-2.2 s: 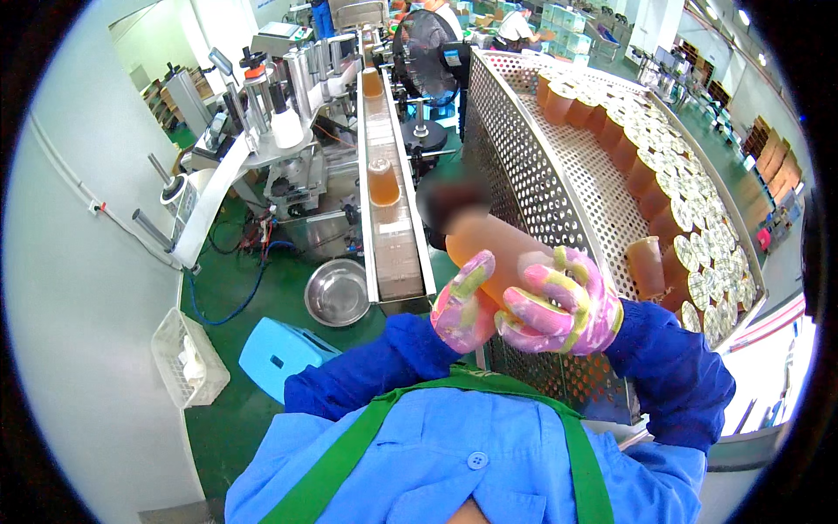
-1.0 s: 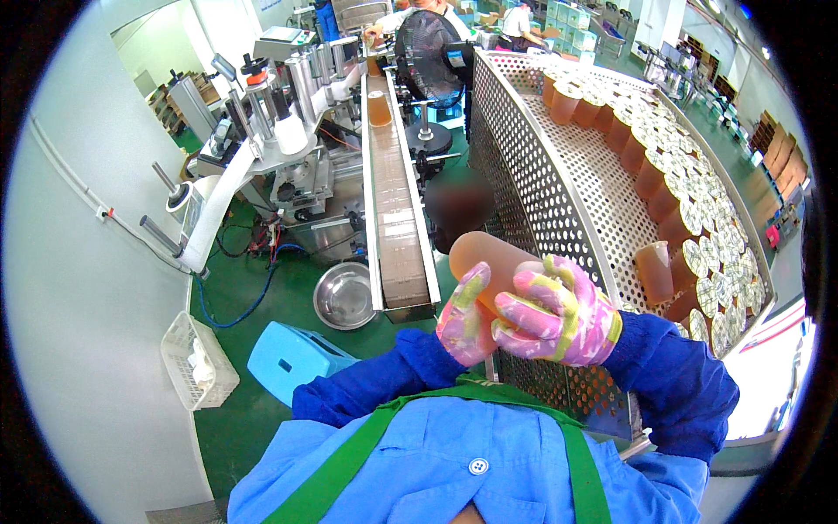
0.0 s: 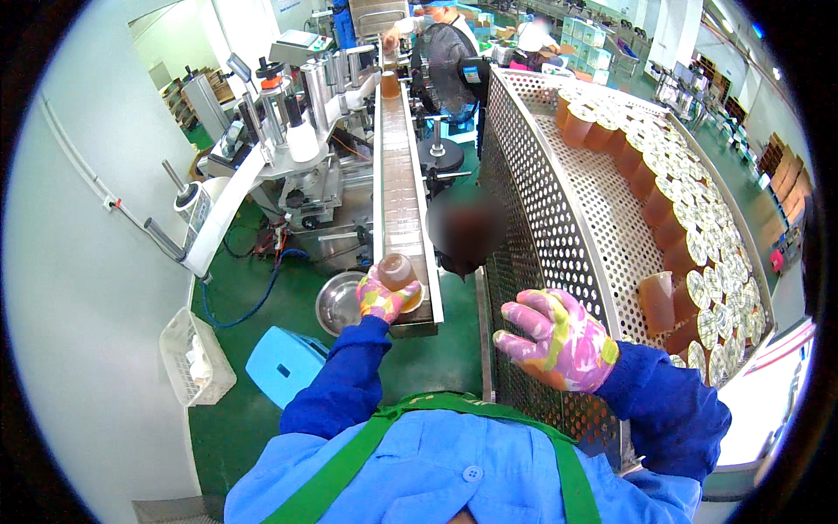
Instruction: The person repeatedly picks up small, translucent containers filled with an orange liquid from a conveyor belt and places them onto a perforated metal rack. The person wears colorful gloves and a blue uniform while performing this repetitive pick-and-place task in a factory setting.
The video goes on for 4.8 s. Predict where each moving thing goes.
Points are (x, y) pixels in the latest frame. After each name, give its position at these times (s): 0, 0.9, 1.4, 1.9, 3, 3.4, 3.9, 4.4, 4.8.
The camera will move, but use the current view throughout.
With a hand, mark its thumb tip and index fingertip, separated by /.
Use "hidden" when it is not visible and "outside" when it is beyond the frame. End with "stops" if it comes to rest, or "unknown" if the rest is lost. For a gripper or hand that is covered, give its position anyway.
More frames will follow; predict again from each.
sealed cup of orange drink: (399, 282) (403, 282) (405, 279) (386, 73) stops
right hand: (524, 355)/(505, 341) (532, 378)/(526, 359) stops

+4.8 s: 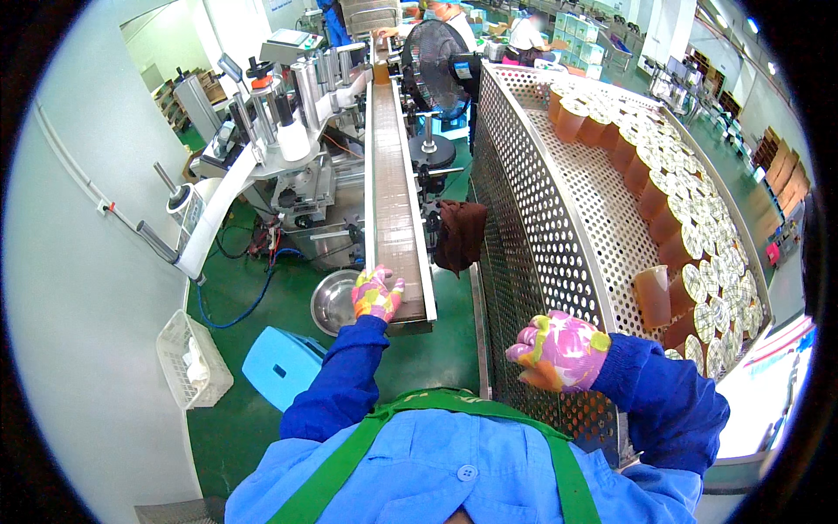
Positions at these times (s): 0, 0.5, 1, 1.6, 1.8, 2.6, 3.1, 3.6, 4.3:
sealed cup of orange drink: (652, 296) (652, 296) (652, 296) (651, 293) (638, 296) (517, 269) (399, 273) (400, 277) (367, 115)
sealed cup of orange drink: hidden hidden hidden hidden hidden hidden hidden (633, 379) (468, 261)
left hand: (402, 284)/(390, 277) (401, 284)/(389, 274) (402, 284)/(389, 275) (402, 282)/(390, 276) (405, 283)/(391, 274) (475, 261)/(526, 251) (407, 260)/(384, 242) (416, 288)/(389, 262) (453, 280)/(493, 250)
right hand: (527, 379)/(523, 356) (528, 379)/(525, 356) (525, 378)/(523, 356) (636, 276)/(652, 254) (623, 287)/(638, 261) (521, 318)/(495, 299) (626, 335)/(627, 309) (605, 390)/(591, 358) (535, 308)/(507, 314)

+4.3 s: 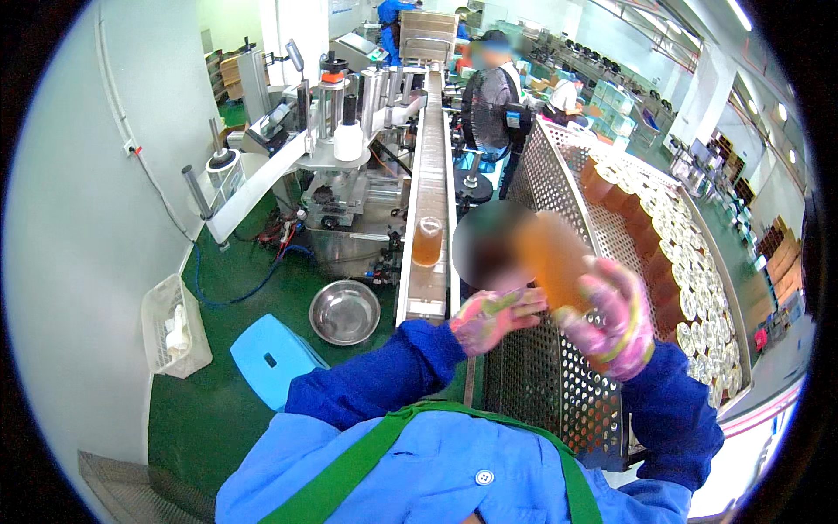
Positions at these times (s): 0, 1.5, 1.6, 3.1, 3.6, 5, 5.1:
sealed cup of orange drink: (557, 262) (438, 253) (469, 148) stops
sealed cup of orange drink: hidden (640, 400) (641, 400) (436, 287) (438, 291) (490, 167) (490, 167)
sealed cup of orange drink: hidden hidden hidden (641, 405) (651, 367) (439, 288) (440, 286)
sealed cup of orange drink: hidden hidden hidden hidden hidden (645, 386) (645, 363)
left hand: (509, 290)/(538, 275) (439, 289)/(413, 254) (439, 290)/(414, 254) (447, 297)/(428, 265) (448, 309)/(427, 277) (441, 306)/(417, 277) (441, 307)/(419, 278)
right hand: (573, 322)/(561, 316) (614, 419)/(613, 401) (616, 422)/(612, 403) (611, 457)/(604, 434) (629, 406)/(641, 366) (638, 414)/(647, 378) (634, 389)/(643, 354)

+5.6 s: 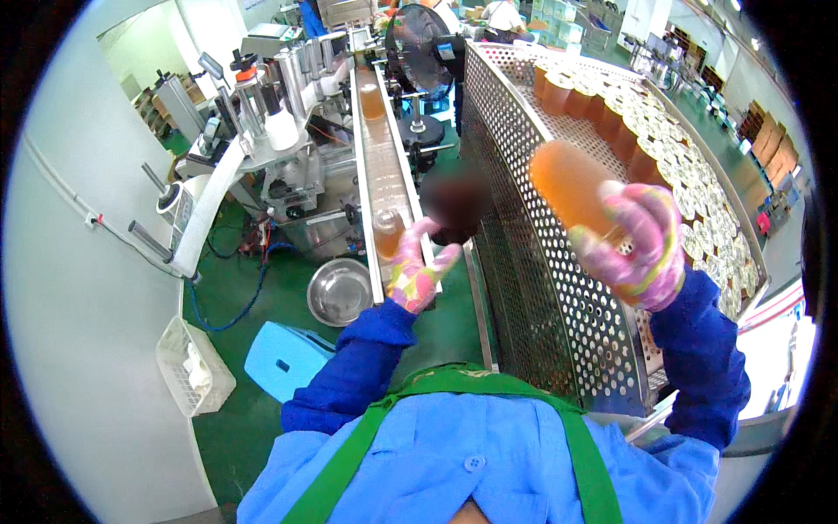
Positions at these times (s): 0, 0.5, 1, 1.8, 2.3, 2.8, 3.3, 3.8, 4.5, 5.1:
sealed cup of orange drink: (579, 194) (437, 236) (401, 242) (363, 57) stops
sealed cup of orange drink: hidden hidden (672, 255) (619, 173) (433, 244) (402, 253) (400, 256) (394, 248) (356, 47) (356, 47)
sealed cup of orange drink: hidden hidden hidden hidden hidden (690, 256) (692, 248) (666, 173) (424, 249) (400, 256)
left hand: (453, 251)/(436, 221) (412, 233)/(399, 209) (419, 265)/(390, 242) (454, 246)/(434, 215) (436, 236)/(419, 209) (419, 267)/(388, 247) (419, 268)/(386, 247) (412, 254)/(379, 233) (433, 245)/(408, 213) (419, 268)/(390, 247)
right hand: (594, 237)/(576, 240) (598, 225)/(606, 178) (666, 247)/(680, 222) (616, 202)/(613, 183) (624, 224)/(626, 178) (695, 246)/(712, 242) (688, 239)/(704, 230) (656, 190)/(672, 161) (664, 258)/(672, 216) (689, 282)/(707, 264)

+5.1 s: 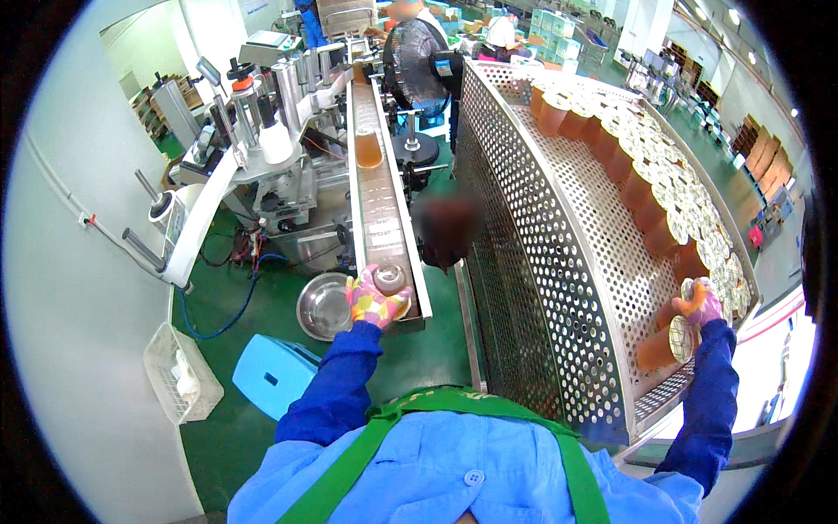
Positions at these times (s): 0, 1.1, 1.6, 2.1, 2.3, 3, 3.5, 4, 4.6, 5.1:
sealed cup of orange drink: (389, 282) (321, 105) (321, 105) (321, 105) (321, 105) (321, 105) (321, 105) (321, 105) hidden hidden
sealed cup of orange drink: (678, 304) (481, 279) (386, 284) (391, 282) (383, 276) (375, 92) stops
sealed cup of orange drink: hidden hidden hidden (664, 302) (662, 302) (524, 289) (394, 277) (387, 281) (382, 276) (348, 102)
sealed cup of orange drink: hidden hidden hidden hidden hidden hidden hidden (696, 293) (697, 271) (575, 280)
left hand: (408, 291)/(379, 271) (454, 272)/(474, 252) (402, 290)/(374, 268) (408, 294)/(379, 273) (401, 287)/(368, 263) (471, 256)/(519, 257) (410, 269)/(388, 247) (409, 291)/(376, 267) (400, 283)/(367, 261) (458, 257)/(490, 233)
right hand: (678, 301)/(696, 282) (567, 332)/(553, 304) (670, 284)/(687, 266) (646, 284)/(660, 267) (642, 293)/(657, 266) (550, 313)/(519, 309) (672, 243)/(681, 221) (700, 280)/(716, 268) (691, 264)/(702, 253) (563, 304)/(557, 287)

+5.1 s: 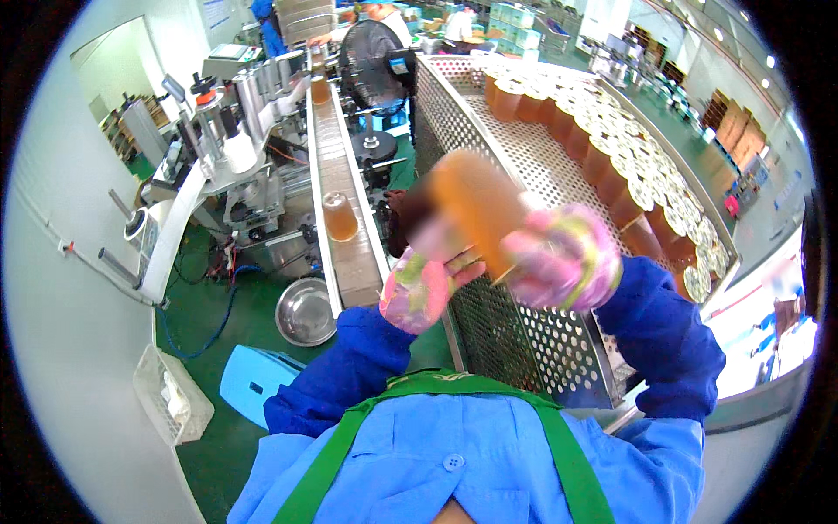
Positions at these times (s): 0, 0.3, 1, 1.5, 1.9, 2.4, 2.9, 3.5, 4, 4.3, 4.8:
sealed cup of orange drink: (481, 210) (379, 253) (360, 272) (350, 271) (359, 87) stops
sealed cup of orange drink: (642, 238) (642, 238) (640, 246) (627, 245) (573, 170) (447, 328) (345, 276) (357, 270) (366, 220) stops
sealed cup of orange drink: (635, 313) (635, 313) (635, 313) (635, 313) (635, 313) (634, 313) (634, 313) (631, 244) (452, 250) (364, 259) (354, 278)
left hand: (409, 235)/(442, 212) (353, 243)/(372, 229) (377, 281)/(343, 260) (372, 275)/(340, 256) (370, 245)/(382, 230) (425, 293)/(473, 299) (364, 275)/(329, 253) (374, 277)/(337, 247) (415, 237)/(448, 224) (362, 255)/(339, 238) (372, 282)/(340, 266)
right hand: (519, 272)/(506, 251) (555, 261)/(553, 232) (633, 243)/(655, 232) (617, 251)/(633, 221) (561, 177)/(556, 146) (545, 295)/(535, 245) (627, 296)/(642, 274) (632, 262)/(636, 241) (492, 319)/(471, 311) (600, 210)/(609, 179) (624, 232)/(635, 205)

